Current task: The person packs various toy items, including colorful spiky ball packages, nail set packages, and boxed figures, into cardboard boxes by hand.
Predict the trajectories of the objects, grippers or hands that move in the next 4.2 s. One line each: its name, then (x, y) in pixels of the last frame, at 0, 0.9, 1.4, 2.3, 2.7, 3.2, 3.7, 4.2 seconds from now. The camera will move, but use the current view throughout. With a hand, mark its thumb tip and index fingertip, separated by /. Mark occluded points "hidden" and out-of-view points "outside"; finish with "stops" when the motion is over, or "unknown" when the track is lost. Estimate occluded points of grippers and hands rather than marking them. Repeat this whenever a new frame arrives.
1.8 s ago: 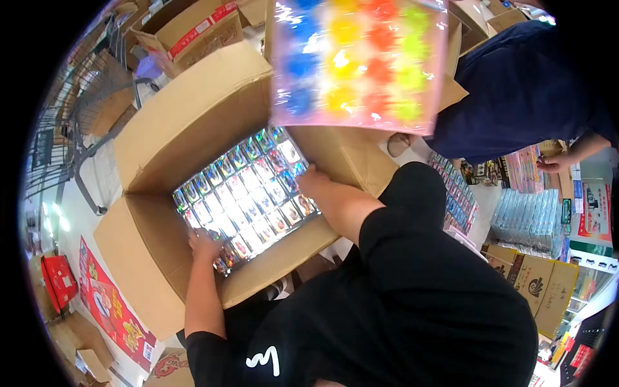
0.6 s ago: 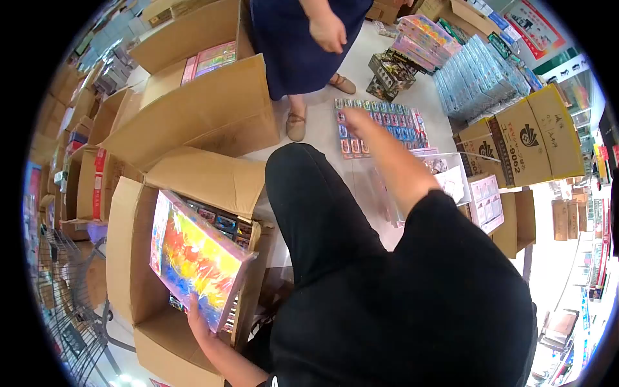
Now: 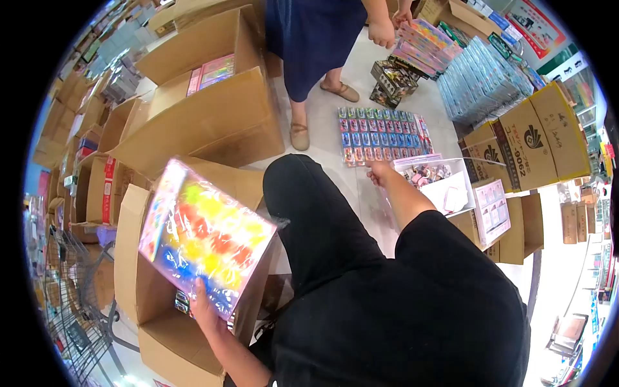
spiky ball package: (207, 240) (219, 231) (192, 287) (211, 255) (182, 280) (182, 280) (182, 280) hidden
small stack of spiky ball packages: (424, 46) (424, 46) (424, 46) (424, 46) (212, 128) (196, 242) (218, 243) (219, 250)
left hand: (198, 281)/(201, 274) (214, 284)/(212, 272) (193, 324)/(190, 316) (206, 268)/(204, 265) (160, 210)/(163, 195) (174, 298)/(178, 289) (208, 280)/(203, 282) (197, 281)/(205, 275)
right hand: (364, 163)/(365, 166) (333, 159)/(330, 161) (280, 164)/(281, 156) (295, 135)/(291, 130) (263, 111)/(247, 127) (241, 251)/(239, 235) (195, 234)/(207, 210) (192, 224)/(209, 227)

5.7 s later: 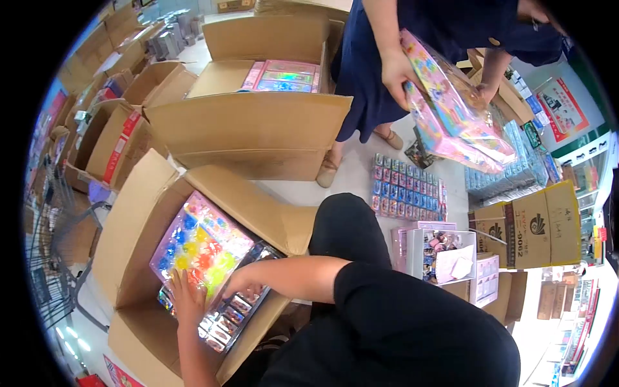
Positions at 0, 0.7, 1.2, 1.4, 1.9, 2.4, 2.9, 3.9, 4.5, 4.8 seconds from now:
small stack of spiky ball packages: (201, 250) (190, 247) (190, 247) (190, 247) (190, 247) (190, 247) (196, 257) (228, 269) (182, 280) (173, 271)
thick stack of spiky ball packages: (453, 111) (310, 83) (364, 92) (366, 88) (256, 223) (245, 224) (272, 233) (348, 207) (314, 262) (292, 266)
left hand: (201, 290)/(182, 270) (217, 213)/(231, 184) (318, 117)/(277, 126) (315, 119)/(279, 134) (218, 354)/(197, 342) (166, 362)/(181, 349) (171, 258)/(156, 254) (193, 289)/(198, 296) (172, 293)/(184, 292) (206, 306)/(226, 312)
right hand: (223, 299)/(236, 296) (436, 172)/(385, 150) (458, 163)/(422, 140) (451, 158)/(420, 142) (308, 291)/(284, 264) (259, 280)/(239, 274) (304, 276)/(276, 255) (402, 243)/(366, 225) (401, 262)/(368, 229) (386, 257)/(353, 233)

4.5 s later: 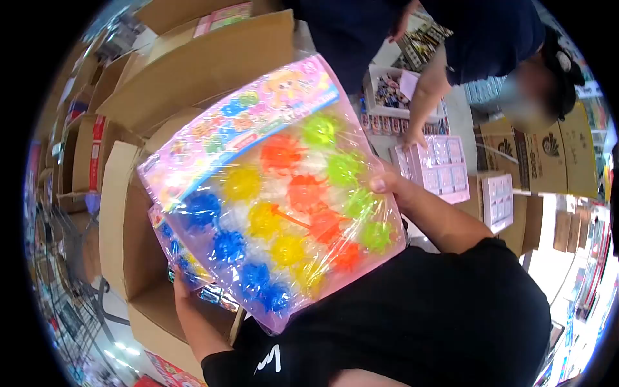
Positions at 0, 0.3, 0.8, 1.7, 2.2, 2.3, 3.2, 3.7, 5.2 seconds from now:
small stack of spiky ball packages: (179, 250) (167, 244) (199, 212) (187, 228) stops
thick stack of spiky ball packages: (279, 198) (234, 214) (216, 253) (174, 302) (184, 288) (180, 288) (169, 366) stops
pink nail set package: (437, 169) (437, 169) (437, 169) (437, 169) (437, 169) (437, 169) (198, 99) (183, 205) (182, 232)
left hand: (172, 266)/(185, 261) (205, 269)/(226, 269) (196, 231)/(191, 228) (170, 318)/(169, 309) (199, 291)/(184, 295) (195, 289)/(179, 292) (194, 189)/(171, 184) (192, 306)/(181, 283) (194, 292)/(177, 285)
right hand: (374, 183)/(335, 148) (354, 179)/(320, 156) (368, 176)/(333, 155) (184, 262)/(191, 262) (208, 264)/(191, 244) (199, 275)/(196, 258) (287, 89)/(282, 92) (241, 203)/(235, 171) (244, 245)/(227, 214)

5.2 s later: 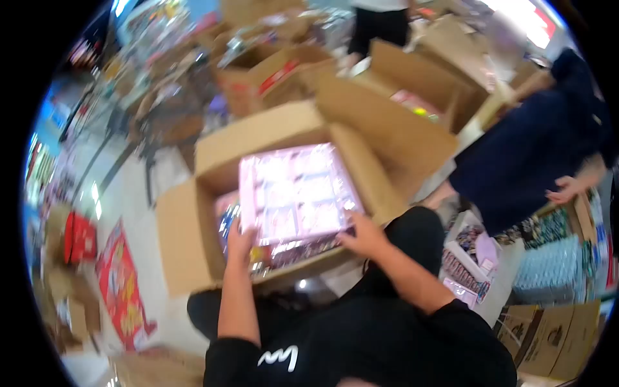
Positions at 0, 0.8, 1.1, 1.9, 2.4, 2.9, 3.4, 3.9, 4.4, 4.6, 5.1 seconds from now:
pink nail set package: (295, 193) (203, 224) (234, 218) (215, 235) (214, 228) (223, 215) (221, 226) (201, 229) (201, 235) stops
pink nail set package: hidden (300, 205) (314, 198) (300, 208) (297, 207) (282, 187) (285, 196) (287, 206) stops
left hand: (254, 231)/(246, 215) (184, 247)/(167, 245) (187, 240)/(175, 239) (210, 249)/(189, 247) (213, 248)/(198, 244) (231, 239)/(233, 234) (228, 241)/(219, 235) (200, 242)/(184, 244) (186, 216)/(173, 218) (183, 208)/(173, 206) (196, 219)/(187, 218)
right hand: (340, 237)/(345, 212) (340, 237)/(340, 223) (341, 238)/(343, 227) (339, 239)/(341, 227) (338, 237)/(341, 222) (323, 241)/(320, 205) (321, 233)/(314, 219) (300, 240)/(295, 232) (326, 225)/(324, 220) (340, 215)/(340, 210) (361, 198)/(360, 200)

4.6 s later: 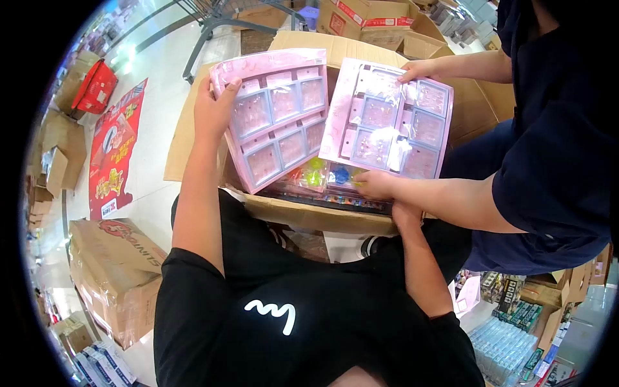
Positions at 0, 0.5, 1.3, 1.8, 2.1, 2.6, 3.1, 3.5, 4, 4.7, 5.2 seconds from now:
pink nail set package: (276, 116) (269, 121) (270, 124) (270, 123) (275, 124) (275, 134) (283, 132) (279, 133) (299, 105) (437, 90) (437, 90)
left hand: (238, 80)/(224, 74) (243, 101)/(230, 97) (238, 102)/(232, 97) (238, 102)/(231, 98) (239, 95)/(224, 91) (252, 91)/(239, 83) (273, 85)/(270, 78) (272, 85)/(268, 73) (253, 88)/(270, 91) (278, 166)/(274, 152) (278, 164)/(271, 146)
right hand: (393, 184)/(393, 178) (425, 181)/(421, 182) (406, 189)/(414, 185) (392, 183)/(396, 178) (399, 173)/(394, 170) (380, 184)/(357, 198) (397, 180)/(407, 156) (405, 183)/(417, 163) (357, 190)/(358, 183) (403, 181)/(419, 168) (396, 181)/(404, 168)

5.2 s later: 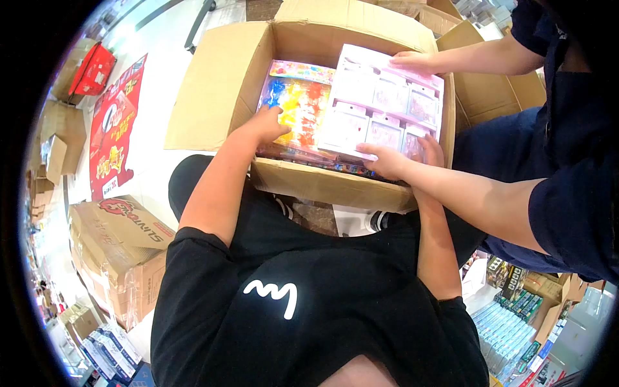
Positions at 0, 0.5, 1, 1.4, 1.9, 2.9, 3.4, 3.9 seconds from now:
thick stack of spiky ball packages: (295, 108) (306, 111) (307, 98) (317, 89) (302, 112) (300, 95) (392, 98) (392, 98)
left hand: (287, 130)/(279, 111) (284, 135)/(278, 118) (285, 111)/(269, 97) (285, 85)/(275, 67) (313, 124)/(308, 117) (302, 115)/(298, 102) (263, 79)/(256, 68) (308, 123)/(303, 117)
right hand: (415, 152)/(424, 139) (422, 147)/(428, 135) (410, 149)/(417, 137) (426, 149)/(431, 141) (452, 151)/(454, 147) (432, 150)/(444, 140) (434, 147)/(447, 137) (439, 150)/(449, 142)

